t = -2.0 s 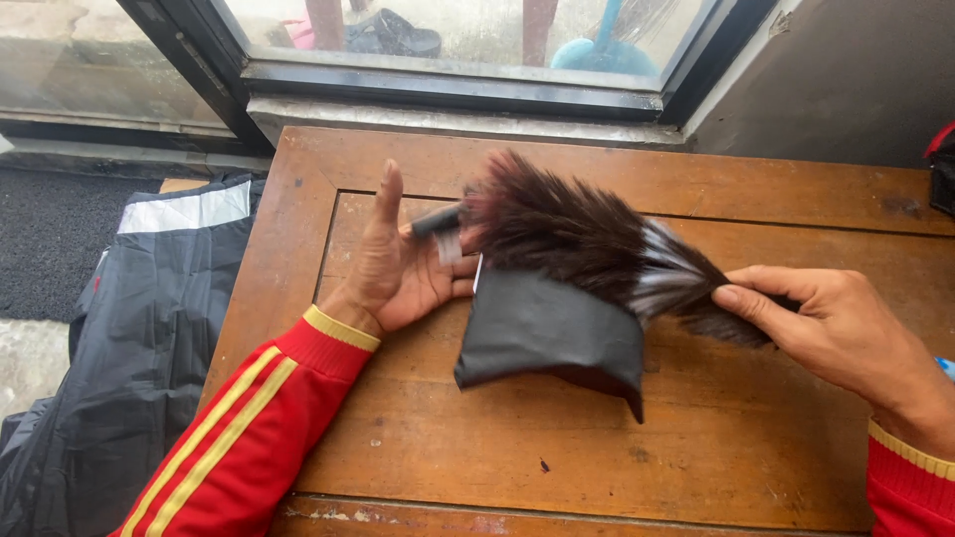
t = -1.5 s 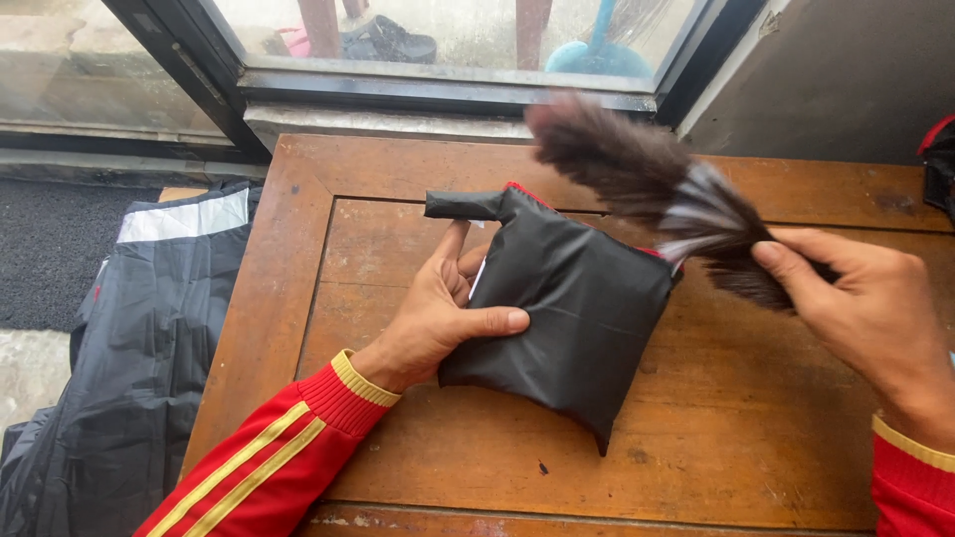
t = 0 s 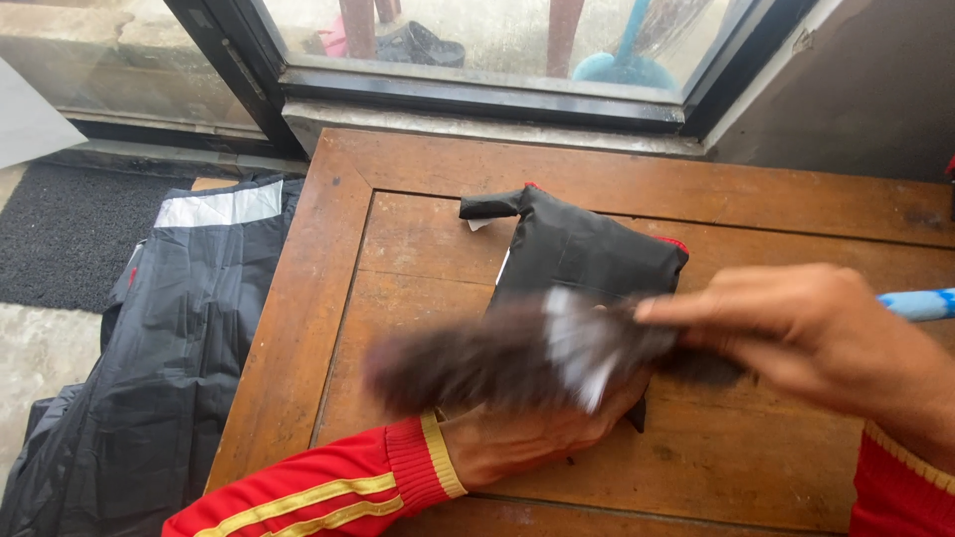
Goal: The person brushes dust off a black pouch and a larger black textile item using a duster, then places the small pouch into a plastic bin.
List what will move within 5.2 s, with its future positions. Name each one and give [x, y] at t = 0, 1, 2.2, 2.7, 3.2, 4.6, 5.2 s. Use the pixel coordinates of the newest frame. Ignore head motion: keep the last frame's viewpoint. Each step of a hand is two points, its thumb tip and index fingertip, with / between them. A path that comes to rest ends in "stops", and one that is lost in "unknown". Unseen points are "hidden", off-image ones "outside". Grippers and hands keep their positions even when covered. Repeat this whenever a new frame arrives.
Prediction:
black pouch with red zipper: [585, 283] [580, 290] [601, 290] [600, 298] [597, 298] [561, 263] [598, 331]
feather duster with blue handle: [619, 346] [709, 248] [764, 317] stops
left hand: [611, 376]/[652, 345] [647, 436]/[664, 407] [580, 375]/[496, 219] [581, 376]/[551, 303] [579, 372]/[543, 319] [565, 336]/[561, 274] [554, 300]/[558, 287]
right hand: [702, 331]/[638, 315] [751, 282]/[729, 255] [586, 385]/[601, 326] [585, 383]/[613, 319] [589, 393]/[622, 296] [556, 427]/[579, 343] [627, 344]/[626, 293]

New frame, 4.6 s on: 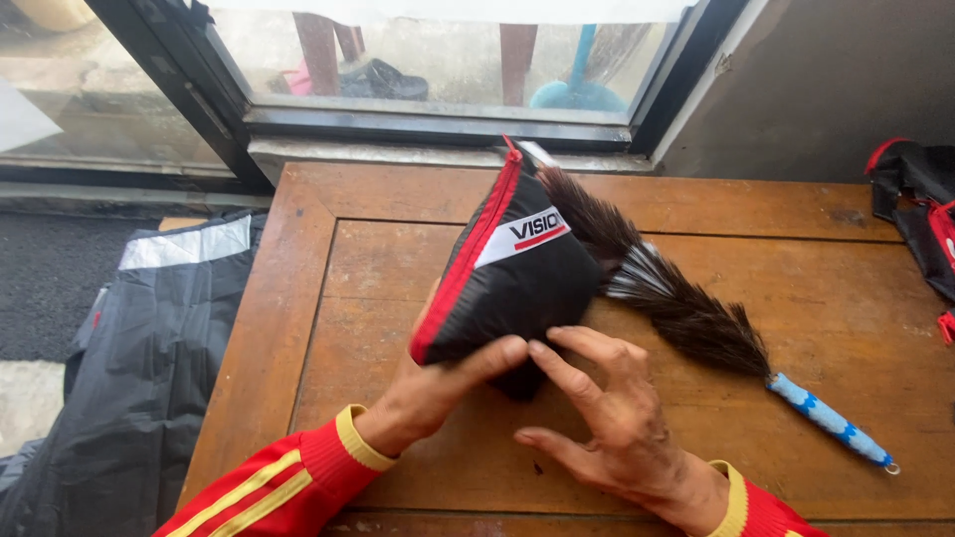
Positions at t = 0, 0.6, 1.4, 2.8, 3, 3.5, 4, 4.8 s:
black pouch with red zipper: [510, 276] [553, 338] [508, 318] [506, 328] [506, 322] [497, 333] [495, 325] [477, 280]
feather duster with blue handle: [679, 301] [679, 301] [715, 205] [613, 263] [633, 210] [567, 297] [601, 277] [654, 218]
left hand: [520, 345]/[516, 287] [511, 312]/[517, 300] [552, 379]/[590, 353] [552, 390]/[584, 370] [555, 397]/[585, 375] [557, 410]/[586, 394] [545, 401]/[565, 391] [477, 342]/[507, 345]
right hand: [519, 434]/[535, 350] [583, 349]/[583, 302] [755, 246]/[762, 222] [681, 278]/[639, 255] [688, 229]/[662, 203] [649, 296]/[604, 277] [658, 289]/[622, 266] [712, 242]/[692, 207]

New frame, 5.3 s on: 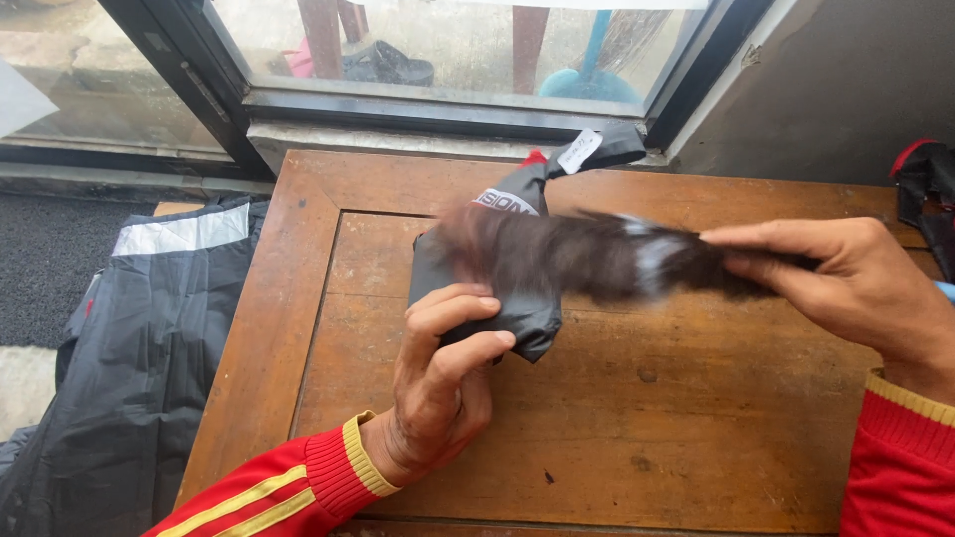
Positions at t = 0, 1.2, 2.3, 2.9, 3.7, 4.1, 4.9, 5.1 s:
black pouch with red zipper: [489, 268] [502, 332] [531, 363] [546, 385] [482, 266] [490, 292] [549, 341] [537, 300]
feather duster with blue handle: [679, 260] [619, 270] [623, 305] [654, 320] [501, 428] [642, 326] [435, 518] [587, 436]
left hand: [473, 333]/[502, 339] [565, 439]/[571, 425] [526, 341]/[440, 242] [529, 342]/[477, 247] [419, 241]/[443, 249] [463, 305]/[447, 258] [514, 385]/[509, 309] [486, 349]/[494, 285]
right hand: [730, 271]/[707, 240] [665, 293]/[636, 264] [652, 324]/[624, 288] [694, 344]/[674, 292] [578, 431]/[552, 412] [652, 402]/[666, 379] outside outside

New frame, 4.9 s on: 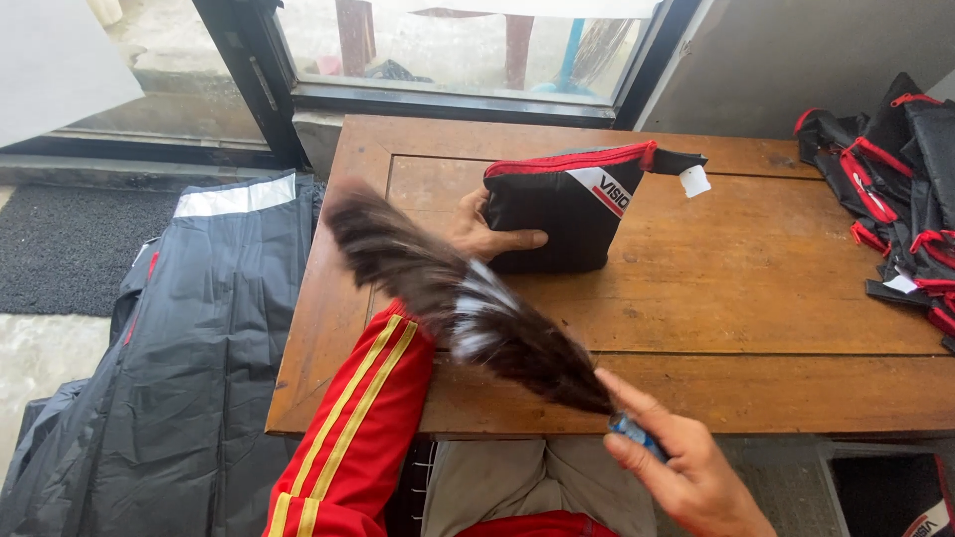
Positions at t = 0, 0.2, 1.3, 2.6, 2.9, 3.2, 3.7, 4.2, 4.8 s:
black pouch with red zipper: [564, 209] [547, 211] [538, 241] [547, 221] [497, 233] [494, 237] [514, 207] [550, 254] [501, 259]
feather duster with blue handle: [492, 325] [595, 248] [600, 269] [503, 322] [612, 280] [587, 270] [764, 255] [596, 291] [534, 279]
left hand: [542, 238]/[533, 196] [511, 248]/[512, 207] [516, 203]/[519, 205] [483, 233]/[471, 195] [487, 171]/[506, 188] [493, 175]/[520, 193] [473, 165]/[510, 172] [530, 196]/[523, 224] [500, 209]/[503, 203]
right hand: [612, 446]/[601, 376] [615, 408]/[619, 338] [682, 384]/[674, 333] [585, 456]/[566, 403] [655, 440]/[657, 391] [659, 423]/[661, 375] [683, 396]/[663, 426] [586, 412]/[582, 366] [570, 425]/[572, 367]

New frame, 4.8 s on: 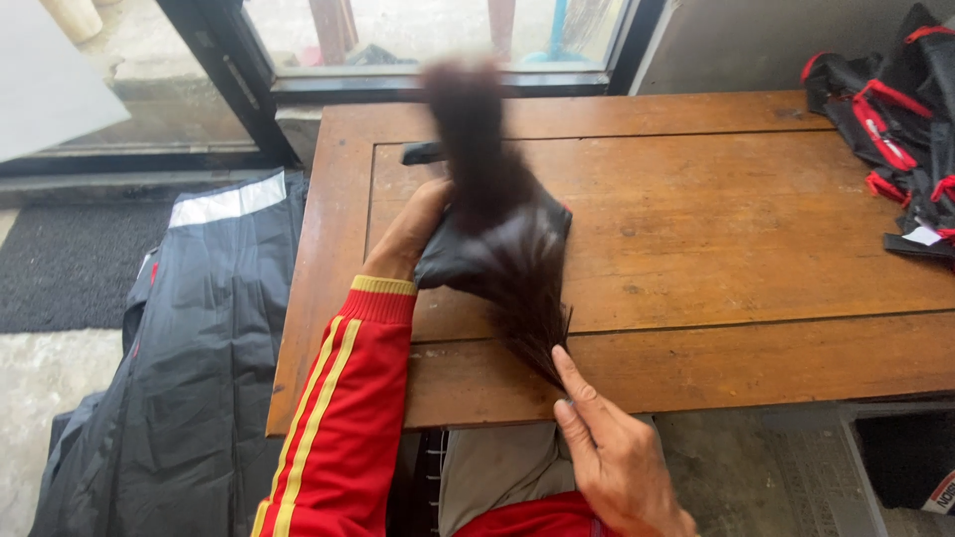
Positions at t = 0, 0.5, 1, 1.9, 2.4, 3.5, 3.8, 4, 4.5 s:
black pouch with red zipper: [485, 242] [489, 185] [497, 196] [511, 204] [513, 204] [522, 214] [539, 203] [609, 271] outside
feather duster with blue handle: [515, 261] [590, 228] [699, 183] [529, 303] [536, 246] [603, 234] [481, 201] stops
left hand: [479, 189]/[483, 183] [434, 148]/[434, 149] [448, 166]/[457, 159] [437, 185]/[442, 159] [436, 164]/[465, 148] [479, 172]/[484, 171] [503, 168]/[505, 165] [578, 231]/[582, 188] outside
right hand: [565, 408]/[564, 348] [621, 328]/[611, 287] [727, 282]/[729, 245] [665, 366]/[635, 323] [645, 341]/[627, 295] [626, 273]/[621, 252] [638, 279]/[648, 225] [690, 312]/[702, 242] outside

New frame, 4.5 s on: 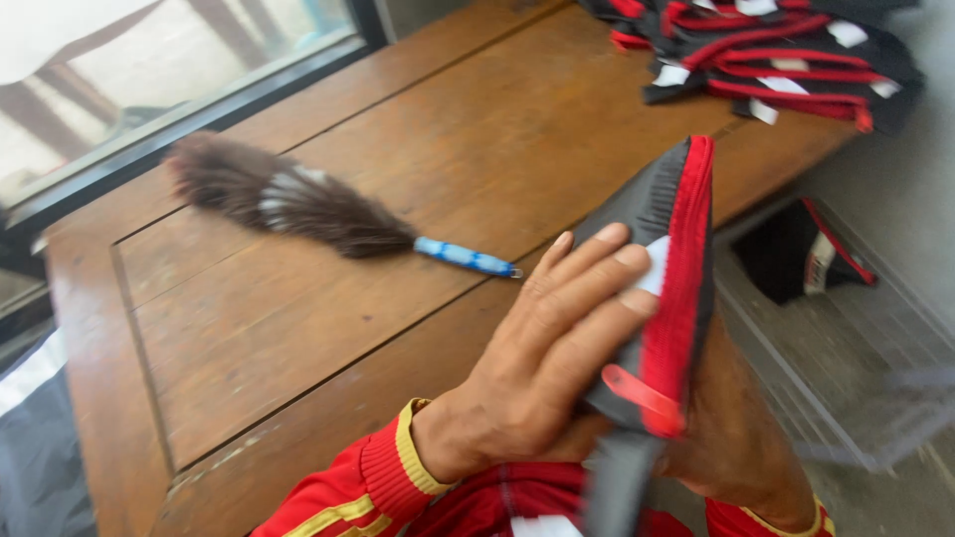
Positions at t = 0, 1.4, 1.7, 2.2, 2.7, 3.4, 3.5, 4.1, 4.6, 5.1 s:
black pouch with red zipper: [649, 283] [683, 367] [688, 345] [707, 337] [718, 339] [702, 347] stops
feather duster with blue handle: [336, 213] [336, 213] [336, 213] [336, 213] [336, 213] [336, 213] [336, 213] [342, 210] [281, 330] [302, 375]
left hand: [609, 422]/[648, 304] [636, 402]/[662, 393] [668, 406]/[659, 413] [675, 416]/[671, 421] [695, 432]/[697, 432] [692, 461]/[699, 448] [668, 451]/[669, 447] [359, 398]/[345, 325] [338, 375]/[322, 309] [270, 341]/[241, 285]
right hand: [671, 470]/[695, 306] [700, 373]/[708, 357] [720, 364]/[735, 353] [717, 348]/[754, 351] [727, 361]/[767, 334] [706, 354]/[746, 328] [681, 350]/[712, 323] [417, 272]/[381, 238] [381, 302]/[344, 307] [395, 367]/[328, 385]

